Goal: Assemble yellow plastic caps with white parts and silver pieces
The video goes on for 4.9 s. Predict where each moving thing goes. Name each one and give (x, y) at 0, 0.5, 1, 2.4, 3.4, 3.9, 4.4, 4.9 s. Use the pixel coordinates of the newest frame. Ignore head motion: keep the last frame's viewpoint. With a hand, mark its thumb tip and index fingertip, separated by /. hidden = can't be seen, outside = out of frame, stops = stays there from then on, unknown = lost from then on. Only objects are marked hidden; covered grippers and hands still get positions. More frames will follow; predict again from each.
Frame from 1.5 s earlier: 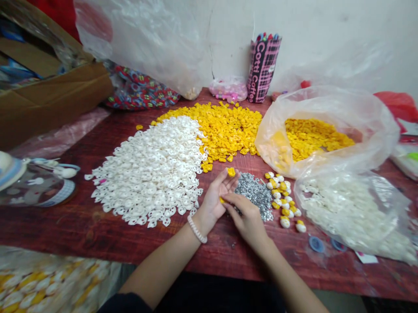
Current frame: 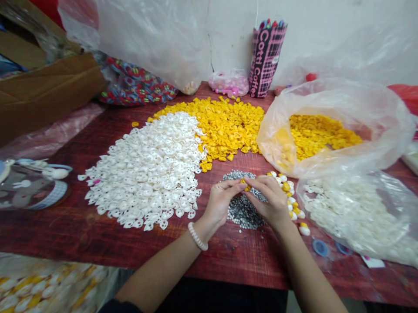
yellow plastic cap: (244, 183) (248, 181) (254, 188) (257, 179) (250, 188) (249, 187) (252, 188) (252, 191)
left hand: (245, 185)/(245, 182) (249, 185)/(245, 180) (257, 197)/(253, 174) (191, 174)/(190, 171) (198, 173)/(196, 172) (250, 186)/(252, 183) (250, 192)/(251, 190) (252, 191)/(254, 183)
right hand: (248, 191)/(244, 179) (246, 190)/(244, 175) (252, 191)/(246, 186) (255, 187)/(255, 175) (249, 193)/(245, 182) (252, 195)/(249, 183) (251, 199)/(251, 185) (296, 184)/(296, 170)

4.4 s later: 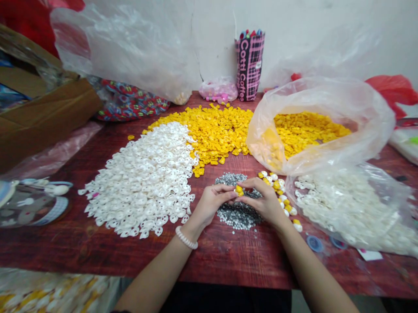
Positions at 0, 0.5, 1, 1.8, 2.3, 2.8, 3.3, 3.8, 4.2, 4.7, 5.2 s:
yellow plastic cap: (239, 190) (239, 192) (232, 188) (216, 178) (223, 182) (236, 198) (235, 189) (277, 186) hidden hidden hidden
white plastic dome: hidden hidden (296, 185) (214, 207) (243, 187) (238, 198) (238, 191) (279, 185) hidden hidden hidden
yellow plastic cap: hidden hidden hidden hidden hidden hidden hidden hidden hidden (232, 158) (216, 179)
left hand: (237, 193)/(239, 191) (238, 192)/(241, 184) (229, 186)/(236, 188) (213, 176)/(219, 181) (223, 182)/(225, 179) (233, 191)/(238, 200) (235, 190)/(232, 190) (218, 176)/(221, 179) (210, 173)/(218, 178) (211, 173)/(216, 174) (215, 176)/(217, 175)
right hand: (238, 200)/(238, 187) (281, 182)/(281, 169) (303, 188)/(301, 185) (219, 213)/(210, 203) (241, 193)/(248, 181) (241, 204)/(243, 186) (237, 205)/(238, 182) (275, 192)/(274, 184) (262, 180)/(257, 168) (233, 162)/(233, 163) (238, 187)/(238, 185)

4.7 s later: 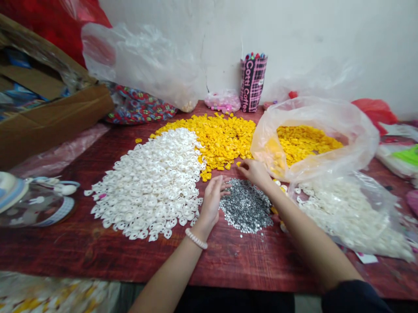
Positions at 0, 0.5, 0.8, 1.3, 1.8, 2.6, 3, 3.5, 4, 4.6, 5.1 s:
yellow plastic cap: (238, 163) (227, 183) (230, 184) (231, 185) (237, 188) (242, 194) (240, 194) (240, 194) (238, 188) (231, 184) (226, 183)
yellow plastic insert: hidden hidden hidden hidden hidden hidden hidden hidden (303, 150) (261, 180) (221, 205)
left hand: (223, 177)/(226, 178) (226, 179)/(227, 179) (229, 181)/(231, 182) (230, 181)/(232, 184) (236, 186)/(239, 185) (241, 189)/(242, 191) (240, 189)/(242, 190) (240, 189)/(241, 191) (235, 184)/(237, 186) (228, 181)/(231, 185) (220, 179)/(225, 183)
right hand: (239, 168)/(239, 169) (245, 191)/(244, 190) (244, 192)/(242, 191) (241, 192)/(242, 192) (250, 186)/(247, 187) (246, 190)/(243, 190) (245, 190)/(242, 190) (246, 192)/(240, 190) (297, 151)/(295, 148) (263, 180)/(259, 176) (226, 208)/(219, 201)

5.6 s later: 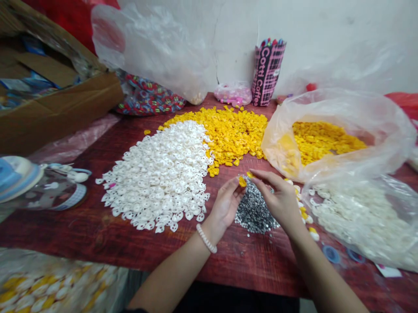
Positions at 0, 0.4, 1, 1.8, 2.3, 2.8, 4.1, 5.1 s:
yellow plastic cap: (242, 182) (243, 184) (245, 191) (253, 187) (270, 189) (268, 190) (270, 205) (229, 175)
yellow plastic insert: (249, 174) (244, 189) hidden hidden hidden hidden hidden hidden
flat white plastic piece: hidden hidden hidden hidden (205, 189) (230, 189) hidden hidden
left hand: (238, 180)/(239, 180) (242, 183)/(243, 184) (245, 185)/(244, 188) (250, 185)/(244, 184) (208, 193)/(210, 190) (232, 190)/(230, 190) (271, 206)/(271, 200) (229, 173)/(229, 176)
right hand: (255, 182)/(251, 172) (249, 188)/(241, 181) (247, 195)/(240, 186) (252, 194)/(249, 184) (264, 196)/(267, 185) (266, 195)/(264, 186) (283, 204)/(281, 187) (234, 211)/(225, 202)

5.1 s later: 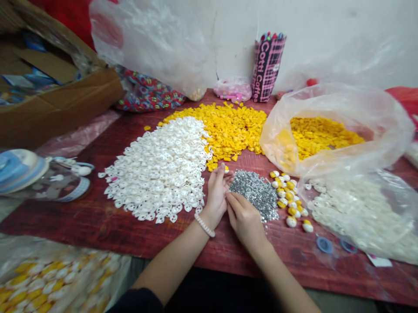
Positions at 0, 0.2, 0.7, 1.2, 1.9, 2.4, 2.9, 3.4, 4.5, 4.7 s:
yellow plastic cap: (226, 169) (225, 167) (246, 180) (251, 187) (251, 186) hidden hidden hidden hidden hidden
white plastic dome: hidden (225, 197) (266, 181) (253, 190) (255, 189) hidden hidden hidden hidden hidden
yellow plastic cap: hidden hidden hidden hidden hidden hidden hidden (227, 165) (257, 184) (256, 184)
left hand: (225, 166)/(226, 169) (222, 163)/(225, 169) (253, 193)/(242, 177) (255, 201)/(249, 187) (259, 190)/(246, 190) (220, 166)/(216, 163) (217, 169)/(215, 166) (226, 164)/(224, 160) (256, 185)/(258, 181) (254, 184)/(258, 181)
right hand: (230, 203)/(221, 194) (232, 206)/(222, 196) (267, 187)/(262, 178) (256, 190)/(251, 184) (255, 195)/(251, 187) (293, 191)/(291, 179) (299, 189)/(295, 178) (245, 191)/(246, 190) (261, 178)/(258, 178) (260, 179)/(256, 179)

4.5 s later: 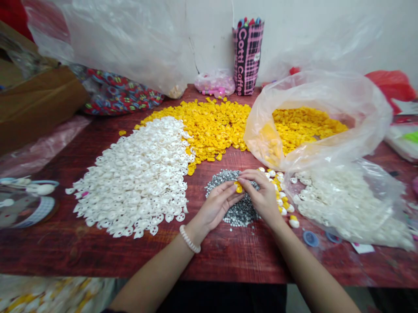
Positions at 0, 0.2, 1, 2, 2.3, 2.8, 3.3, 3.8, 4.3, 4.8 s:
yellow plastic cap: (238, 187) (237, 187) (237, 189) (227, 181) (222, 177) (209, 170) (210, 171) (226, 179) (229, 182) (231, 184)
yellow plastic insert: hidden hidden hidden hidden (286, 140) (207, 202) (207, 200) (230, 183) (233, 185) (236, 188)
left hand: (237, 188)/(239, 183) (236, 187)/(240, 184) (238, 188)/(242, 186) (224, 179)/(227, 180) (219, 176)/(221, 177) (206, 171)/(208, 172) (206, 171)/(209, 168) (228, 184)/(229, 176) (232, 186)/(231, 180) (234, 188)/(234, 184)
right hand: (242, 180)/(239, 180) (241, 181)/(237, 181) (244, 186)/(237, 183) (284, 147)/(281, 148) (286, 141)/(286, 139) (212, 202)/(205, 198) (213, 207)/(207, 196) (236, 185)/(227, 175) (234, 193)/(227, 178) (236, 192)/(228, 182)

